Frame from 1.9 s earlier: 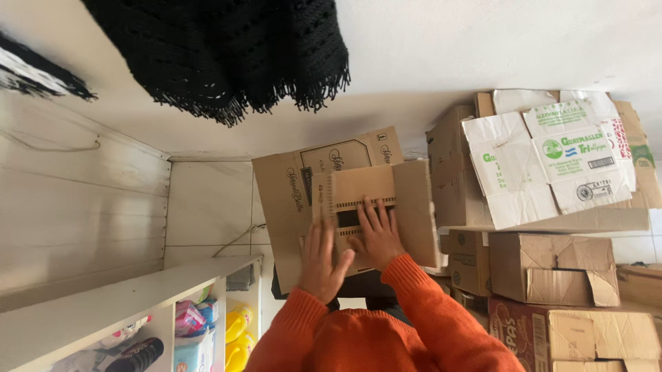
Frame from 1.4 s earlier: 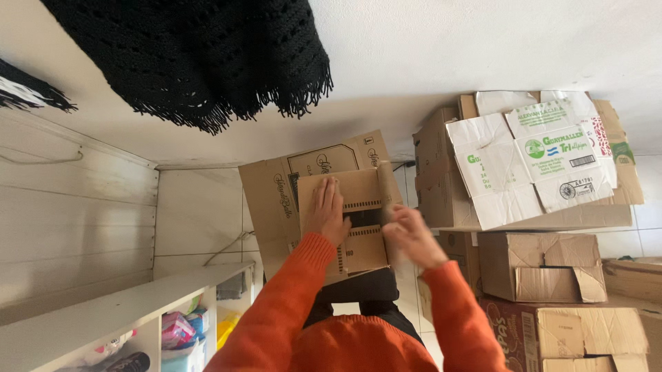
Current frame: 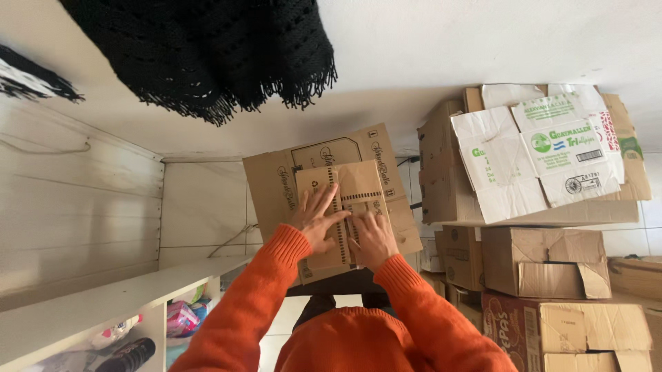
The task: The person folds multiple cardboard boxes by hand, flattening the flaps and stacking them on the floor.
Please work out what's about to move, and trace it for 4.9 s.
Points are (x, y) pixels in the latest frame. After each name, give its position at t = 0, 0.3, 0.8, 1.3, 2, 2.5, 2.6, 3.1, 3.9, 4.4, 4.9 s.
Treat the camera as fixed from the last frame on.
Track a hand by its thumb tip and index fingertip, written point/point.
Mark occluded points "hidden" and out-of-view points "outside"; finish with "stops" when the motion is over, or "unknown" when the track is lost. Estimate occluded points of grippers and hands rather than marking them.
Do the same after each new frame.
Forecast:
small brown cardboard box with blue 'triple' side: (341, 214) (343, 215) (350, 215) (349, 214) (360, 213) (345, 208) (347, 211) (350, 213) (342, 213) stops
left hand: (333, 241)/(349, 212) (329, 235)/(334, 216) (335, 222)/(326, 207) (338, 218)/(343, 204) (329, 223)/(317, 210) (336, 262)/(304, 223) (333, 262)/(301, 223) (327, 260)/(309, 250) (321, 239)/(315, 218) (338, 229)/(340, 206) (343, 191)/(343, 182)
right hand: (351, 239)/(350, 216) (353, 246)/(335, 216) (354, 258)/(357, 248) (362, 250)/(354, 224) (413, 209)/(401, 204) (396, 219)/(386, 220) (385, 222)/(387, 217) (392, 235)/(400, 208) (349, 242)/(346, 205) (370, 217)/(381, 195) (358, 233)/(355, 205)

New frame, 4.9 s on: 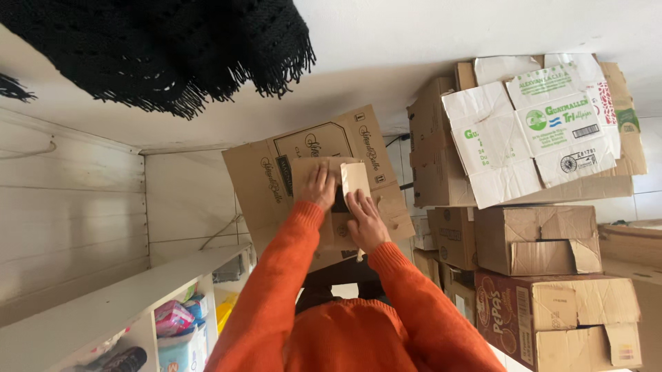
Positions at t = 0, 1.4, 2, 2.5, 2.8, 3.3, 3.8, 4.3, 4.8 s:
small brown cardboard box with blue 'triple' side: (333, 204) (334, 206) (330, 209) (334, 211) (347, 212) (421, 215) (559, 271) (613, 248) (590, 246)
left hand: (334, 180)/(333, 170) (313, 221)/(313, 207) (317, 215)/(325, 181) (324, 223)/(293, 208) (323, 221)/(300, 199) (369, 218)/(378, 189) (510, 259)/(517, 222) (564, 204)/(580, 199) (553, 216)/(566, 203)
right hand: (352, 222)/(347, 194) (335, 245)/(325, 216) (324, 253)/(317, 242) (352, 226)/(365, 212) (385, 216)/(384, 211) (471, 245)/(458, 221) (547, 318)/(565, 298) (599, 269)/(611, 281) (554, 267)/(587, 274)

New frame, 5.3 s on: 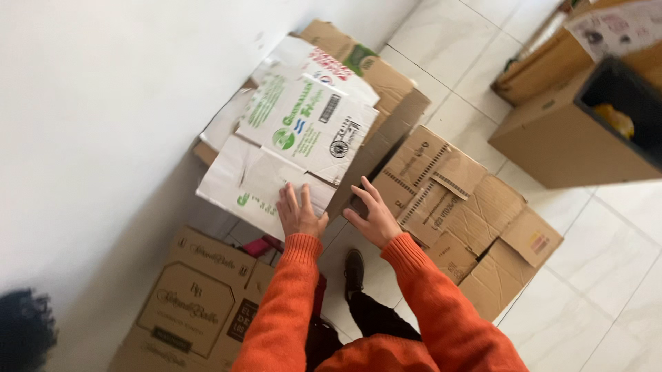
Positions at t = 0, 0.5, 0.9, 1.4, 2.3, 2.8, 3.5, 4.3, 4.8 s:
white Guaymallen cardboard box with green print: (288, 150) (291, 171) (262, 230) (209, 323) outside outside outside outside outside
left hand: (326, 214)/(306, 187) (292, 222)/(295, 210) (255, 300)/(253, 290) outside outside outside outside outside outside/(206, 363)
right hand: (344, 214)/(353, 187) (335, 188)/(344, 186) (318, 245)/(326, 254) (261, 292)/(269, 268) (268, 316)/(251, 313) outside/(157, 367) outside/(204, 354) (264, 297)/(260, 297) outside/(213, 332)

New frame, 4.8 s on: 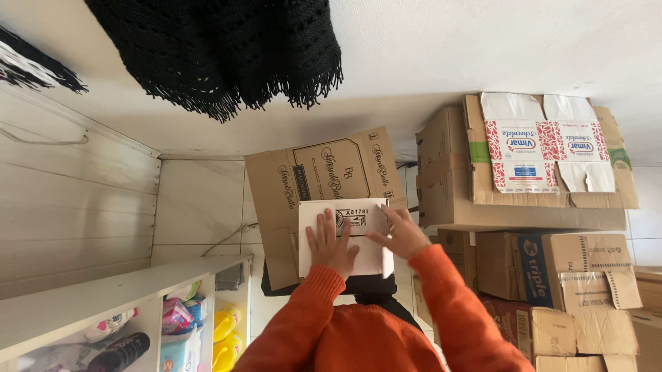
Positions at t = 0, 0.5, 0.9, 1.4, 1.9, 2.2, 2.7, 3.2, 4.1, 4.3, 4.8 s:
white Guaymallen cardboard box with green print: (345, 238) (346, 233) (349, 235) (348, 231) (350, 236) (350, 240) (347, 231) (350, 232) (348, 234) (350, 233) (350, 209)
left hand: (358, 246)/(348, 220) (364, 233)/(370, 200) (372, 235)/(372, 202) (373, 209)/(365, 191) (368, 236)/(363, 211) (333, 254)/(352, 232) (330, 243)/(328, 233) (329, 226)/(322, 219) (338, 258)/(301, 226) (338, 248)/(303, 232) (284, 216)/(296, 213)
right hand: (366, 233)/(378, 207) (390, 229)/(392, 202) (407, 211)/(405, 213) (388, 237)/(388, 208) (354, 253)/(362, 230) (357, 263)/(373, 235) (339, 256)/(335, 237) (345, 258)/(358, 254) (375, 225)/(397, 213) (365, 234)/(384, 218) (430, 202)/(401, 207)

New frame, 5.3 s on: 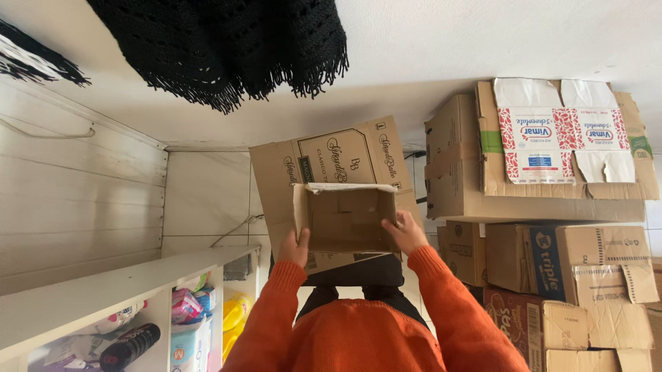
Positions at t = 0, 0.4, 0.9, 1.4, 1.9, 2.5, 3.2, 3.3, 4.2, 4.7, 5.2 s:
left hand: (306, 227)/(293, 228) (303, 233)/(292, 233) (301, 236)/(288, 232) (342, 235)/(332, 221) (356, 220)/(355, 191) (349, 185)/(345, 194) (348, 222)/(352, 211) (345, 228)/(349, 219) (317, 232)/(306, 218) (326, 223)/(318, 211) (328, 231)/(297, 197)
right hand: (379, 223)/(393, 214) (334, 252)/(352, 193) (348, 266)/(354, 213) (362, 232)/(360, 213) (367, 231)/(368, 214) (373, 240)/(373, 232) (352, 256)/(357, 227) (350, 256)/(358, 228) (333, 247)/(334, 228) (334, 270)/(349, 262) (373, 230)/(374, 216)

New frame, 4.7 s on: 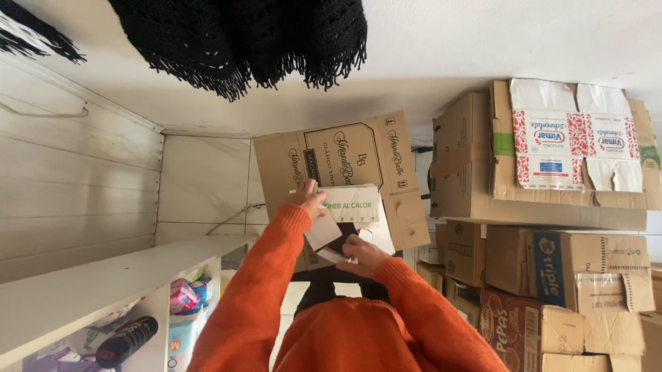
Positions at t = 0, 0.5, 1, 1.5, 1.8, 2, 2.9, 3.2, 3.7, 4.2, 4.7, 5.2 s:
white Guaymallen cardboard box with green print: (345, 222) (345, 218) (351, 216) (385, 211) (437, 229) (519, 262) (586, 342) (625, 353) (643, 359) stops
flattened white and red Vimar box: (575, 135) (575, 135) (575, 135) (575, 135) (575, 135) (575, 135) (575, 135) (575, 135) (575, 135) (575, 135) (575, 131) (568, 163)
left hand: (326, 218)/(318, 205) (329, 227)/(298, 191) (329, 223)/(306, 208) (346, 199)/(335, 181) (408, 217)/(386, 187) (478, 244)/(463, 212) (576, 333)/(566, 283) (579, 337)/(573, 302) (555, 292)/(545, 266) (502, 191)/(510, 167) (500, 171)/(502, 162) (480, 197)/(488, 189)
right hand: (334, 267)/(349, 259) (375, 228)/(376, 213) (369, 231)/(388, 222) (435, 220)/(433, 209) (473, 249)/(481, 239) (554, 304)/(562, 282) outside outside (653, 341)/outside (537, 248)/(540, 235) (528, 232)/(525, 222) (545, 211)/(526, 223)

